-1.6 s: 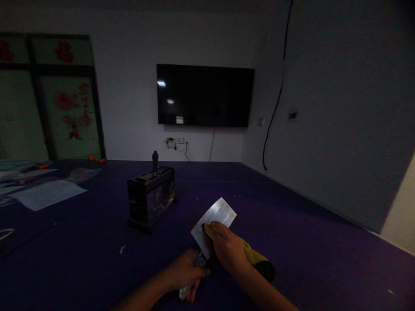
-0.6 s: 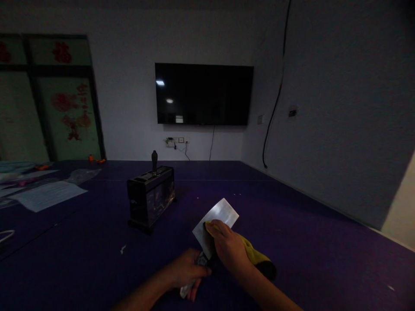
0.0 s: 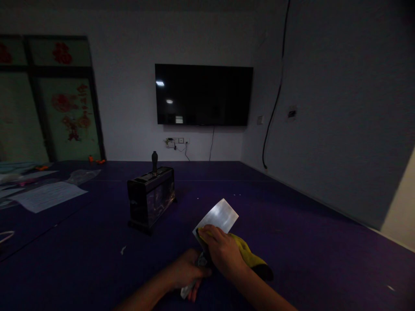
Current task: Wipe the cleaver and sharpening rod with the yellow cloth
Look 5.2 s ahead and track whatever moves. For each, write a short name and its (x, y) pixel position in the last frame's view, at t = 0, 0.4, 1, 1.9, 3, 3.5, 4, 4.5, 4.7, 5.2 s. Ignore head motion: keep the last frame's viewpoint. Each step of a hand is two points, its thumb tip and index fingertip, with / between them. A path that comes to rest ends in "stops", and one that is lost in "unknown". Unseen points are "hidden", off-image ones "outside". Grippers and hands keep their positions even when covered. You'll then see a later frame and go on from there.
steel cleaver: (211, 225) (211, 224) (205, 237) (205, 236) (206, 236) (210, 236) stops
yellow and black cloth: (246, 253) (246, 253) (251, 254) (250, 252) (251, 250) (262, 249) (254, 249) (266, 250) (266, 250) (260, 245)
right hand: (210, 241)/(198, 232) (209, 240)/(197, 231) (217, 232)/(205, 222) (216, 230)/(204, 219) (216, 231)/(204, 221) (231, 219)/(220, 209) (222, 229)/(209, 220) (235, 219)/(224, 209) (237, 218)/(228, 207) (226, 226)/(213, 217)

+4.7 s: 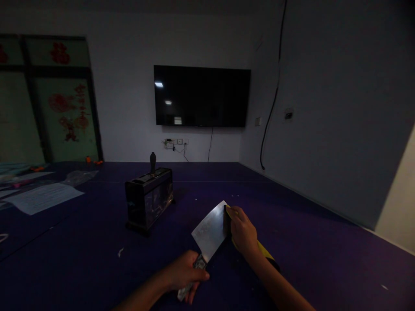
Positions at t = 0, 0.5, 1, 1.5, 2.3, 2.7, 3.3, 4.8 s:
yellow and black cloth: (263, 251) (257, 245) (263, 250) (259, 248) (264, 250) (264, 250) (265, 250) (253, 248)
left hand: (211, 279)/(202, 283) (214, 275)/(202, 283) (210, 277)/(201, 283) (214, 278)/(203, 284) (211, 281)/(200, 285) (208, 276)/(204, 275) (210, 275)/(204, 272) (212, 278)/(203, 282)
right hand: (235, 218)/(226, 208) (223, 227)/(211, 217) (235, 219)/(225, 208) (226, 224)/(214, 214) (236, 218)/(226, 206) (236, 220)/(227, 207) (236, 220)/(227, 208) (218, 231)/(206, 223)

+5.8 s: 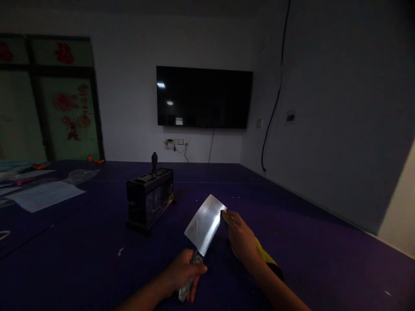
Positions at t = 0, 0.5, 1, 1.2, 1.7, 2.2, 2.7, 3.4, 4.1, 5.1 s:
steel cleaver: (202, 233) (198, 230) (194, 228) (192, 225) (188, 223) (187, 198) (148, 124) (150, 147) (147, 155) (162, 159)
yellow and black cloth: (262, 251) (251, 248) (248, 248) (249, 249) (250, 252) (253, 257) (258, 259) (257, 255) stops
left hand: (207, 268)/(202, 266) (203, 261)/(200, 260) (202, 257)/(197, 257) (202, 256)/(196, 258) (202, 260)/(196, 258) (179, 235)/(175, 234) (152, 119)/(135, 120) (158, 123)/(139, 133) (149, 138)/(143, 144) (173, 133)/(169, 129)
right hand: (233, 225)/(221, 214) (219, 236)/(206, 226) (215, 244)/(201, 239) (215, 247)/(203, 240) (214, 253)/(205, 247) (217, 254)/(210, 251) (219, 254)/(212, 253) (219, 252)/(213, 253) (220, 252)/(215, 254) (222, 253)/(216, 255)

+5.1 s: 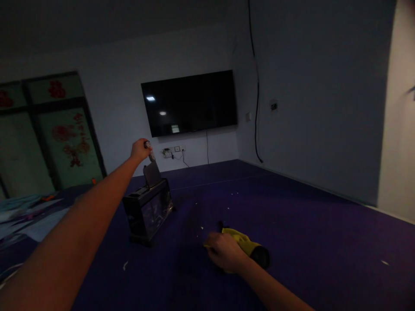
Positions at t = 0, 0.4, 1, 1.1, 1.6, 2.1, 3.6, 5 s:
steel cleaver: (152, 171) (161, 171) (158, 173) stops
yellow and black cloth: (243, 244) (243, 242) (243, 242) (243, 242) (244, 243) (241, 251) (216, 269) (217, 246)
black-handled sharpening rod: (144, 175) (144, 175) (146, 172) (146, 170) (137, 137) (207, 243) (202, 239) (203, 236)
left hand: (153, 147)/(150, 143) (166, 166)/(162, 163) (154, 172)/(144, 172) (152, 169)/(146, 172) (141, 122)/(132, 122) (202, 276)/(212, 266) (203, 260)/(205, 263) (200, 260)/(207, 258)
right hand: (211, 250)/(208, 252) (211, 250)/(207, 252) (210, 251)/(208, 253) (211, 251)/(208, 253) (211, 248)/(207, 250) (208, 227)/(205, 241) (196, 237)/(191, 239) (211, 231)/(205, 227)

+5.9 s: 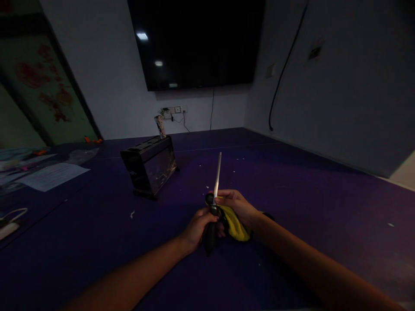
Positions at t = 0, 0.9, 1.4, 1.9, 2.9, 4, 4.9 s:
yellow and black cloth: (235, 224) (233, 218) (232, 221) (228, 219) (230, 220) (238, 200) (230, 207)
black-handled sharpening rod: (215, 200) (213, 197) (216, 196) (220, 192) (220, 191) (223, 198) (225, 185)
left hand: (220, 215)/(220, 216) (219, 216)/(216, 228) (221, 220)/(215, 235) (218, 228)/(219, 230) (220, 225)/(219, 229) (228, 220)/(221, 229) (228, 218)/(222, 230)
right hand: (216, 201)/(210, 195) (217, 206)/(211, 200) (216, 209)/(213, 206) (214, 205)/(212, 204) (218, 208)/(213, 208) (229, 186)/(226, 185) (222, 190)/(218, 196)

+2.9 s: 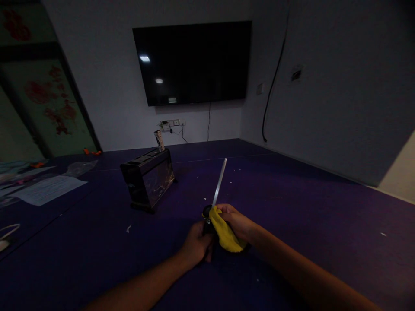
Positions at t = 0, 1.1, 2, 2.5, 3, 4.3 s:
yellow and black cloth: (224, 231) (231, 210) (224, 218) (221, 222) (223, 217) (226, 213)
black-handled sharpening rod: (215, 202) (217, 209) (219, 197) (216, 199) (219, 195) (218, 207)
left hand: (215, 237)/(214, 241) (221, 231)/(215, 241) (222, 229)/(216, 242) (220, 226)/(215, 241) (220, 228)/(215, 240) (222, 230)/(215, 241)
right hand: (212, 219)/(208, 219) (222, 197)/(219, 196) (215, 202)/(213, 207) (212, 208)/(210, 212) (216, 199)/(214, 205) (219, 195)/(216, 202)

